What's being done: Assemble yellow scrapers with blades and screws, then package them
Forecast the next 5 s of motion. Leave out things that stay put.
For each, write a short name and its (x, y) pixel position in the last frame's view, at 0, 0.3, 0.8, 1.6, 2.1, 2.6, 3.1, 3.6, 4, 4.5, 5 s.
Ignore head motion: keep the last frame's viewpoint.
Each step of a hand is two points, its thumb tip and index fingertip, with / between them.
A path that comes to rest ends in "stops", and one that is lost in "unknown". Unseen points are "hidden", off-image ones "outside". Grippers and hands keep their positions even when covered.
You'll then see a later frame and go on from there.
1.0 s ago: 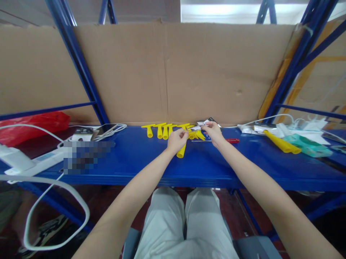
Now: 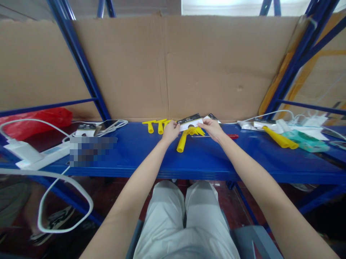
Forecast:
black and white packaging card: (191, 122) (194, 117) (197, 115) (191, 119) (188, 127) (183, 128) (183, 126) (185, 125) (186, 124) (187, 124) (191, 123)
yellow scraper: (182, 141) (182, 141) (178, 140) (168, 133) (164, 128) (176, 132) (189, 136) (192, 136) (194, 135) (201, 141) (203, 139)
left hand: (179, 124)/(179, 125) (179, 125)/(178, 126) (185, 135)/(181, 130) (160, 123)/(163, 120) (154, 122)/(156, 120) unknown
right hand: (196, 124)/(198, 123) (200, 118)/(202, 120) (201, 117)/(205, 121) (200, 117)/(201, 122) (197, 121)/(198, 125) (193, 126)/(195, 129) (193, 125)/(195, 128) (193, 123)/(195, 126) (194, 122)/(197, 126) (196, 121)/(198, 125) (199, 119)/(201, 124)

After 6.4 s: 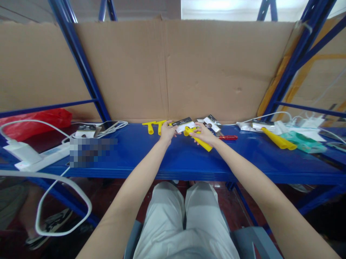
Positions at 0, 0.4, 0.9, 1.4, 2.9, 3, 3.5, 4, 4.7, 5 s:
black and white packaging card: (183, 125) (183, 128) (185, 128) (189, 127) (256, 125) (260, 124) stops
yellow scraper: (198, 140) (200, 142) (201, 142) (203, 141) (266, 136) stops
black and white packaging card: (212, 123) (212, 123) (212, 123) (212, 123) (212, 123) (212, 123) (212, 122) (220, 123) (229, 123) (230, 126)
left hand: (177, 126)/(172, 121) (175, 128)/(171, 121) (176, 129)/(175, 124) (179, 127)/(178, 123) (187, 139)/(193, 139) stops
right hand: (188, 133)/(192, 124) (191, 138)/(186, 130) (193, 138)/(185, 134) (196, 137)/(188, 132) (260, 130)/(256, 130) (258, 130)/(255, 129) (216, 123)/(218, 127) unknown

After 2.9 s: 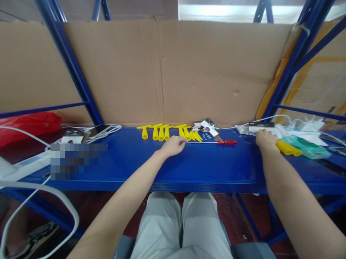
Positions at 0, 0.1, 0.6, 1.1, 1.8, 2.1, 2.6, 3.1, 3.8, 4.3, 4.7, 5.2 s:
black and white packaging card: (210, 127) (210, 127) (210, 127) (217, 127) (228, 127) (229, 131) (229, 131) (227, 130) (225, 129) stops
left hand: (184, 144)/(189, 145) (183, 144)/(189, 145) (183, 143)/(189, 145) (182, 143)/(187, 144) (182, 144)/(187, 144) (182, 143)/(187, 144) (181, 142)/(187, 143) (181, 143)/(184, 138) (180, 143)/(182, 140) (172, 135)/(175, 135) (177, 126)/(177, 119) (182, 137)/(182, 131)
right hand: (260, 135)/(256, 134) (258, 134)/(255, 133) (214, 127)/(217, 131) unknown

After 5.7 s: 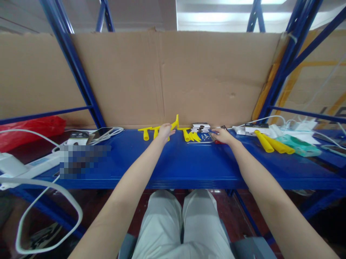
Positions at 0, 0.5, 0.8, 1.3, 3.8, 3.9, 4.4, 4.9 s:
yellow scraper handle: (173, 126) (172, 121) (169, 123) (170, 132) (174, 146) stops
metal scraper blade: hidden hidden hidden hidden (214, 135) (216, 132) (217, 129) (212, 124)
left hand: (172, 126)/(171, 123) (176, 124)/(175, 119) (175, 123)/(174, 123) (176, 128)/(176, 126) (187, 145)/(186, 141) stops
right hand: (211, 133)/(209, 131) (212, 134)/(211, 131) (212, 135)/(210, 131) (212, 139)/(212, 134) (215, 134)/(220, 135) (216, 133)/(220, 135) (219, 132)/(219, 133) (214, 126)/(214, 129)

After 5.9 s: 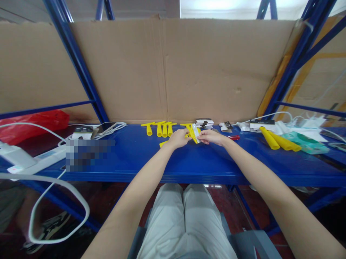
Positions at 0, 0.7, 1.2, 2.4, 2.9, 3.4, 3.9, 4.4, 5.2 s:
metal scraper blade: (196, 132) (197, 133) (197, 131) (201, 139) (203, 138) (197, 132) stops
left hand: (190, 138)/(189, 135) (191, 137)/(190, 135) (191, 136)/(190, 135) (194, 141)/(200, 138) (196, 140)/(201, 137) (192, 136)/(197, 132) (192, 135)/(197, 130) (189, 135)/(194, 131) (189, 136)/(193, 131)
right hand: (196, 138)/(201, 140) (197, 138)/(200, 139) (196, 137)/(199, 138) (198, 133)/(200, 134) (198, 131)/(202, 133) (196, 133)/(199, 134) (196, 136)/(198, 137) (197, 131)/(200, 134) (204, 134)/(202, 135)

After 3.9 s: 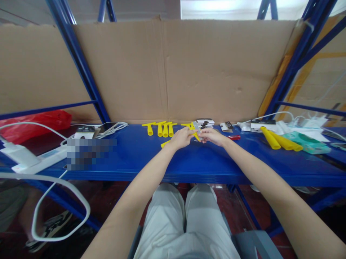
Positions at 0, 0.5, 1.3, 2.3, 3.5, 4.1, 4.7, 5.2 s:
small yellow clamp plate: hidden hidden (201, 133) (202, 132) (215, 132) (208, 129) (206, 129) (202, 130)
right hand: (196, 135)/(198, 137) (198, 131)/(201, 134) (204, 134)/(203, 135) (203, 134)/(206, 134) (212, 122)/(210, 124) (206, 129)/(205, 127) (202, 126)/(207, 128) (200, 127)/(206, 130)

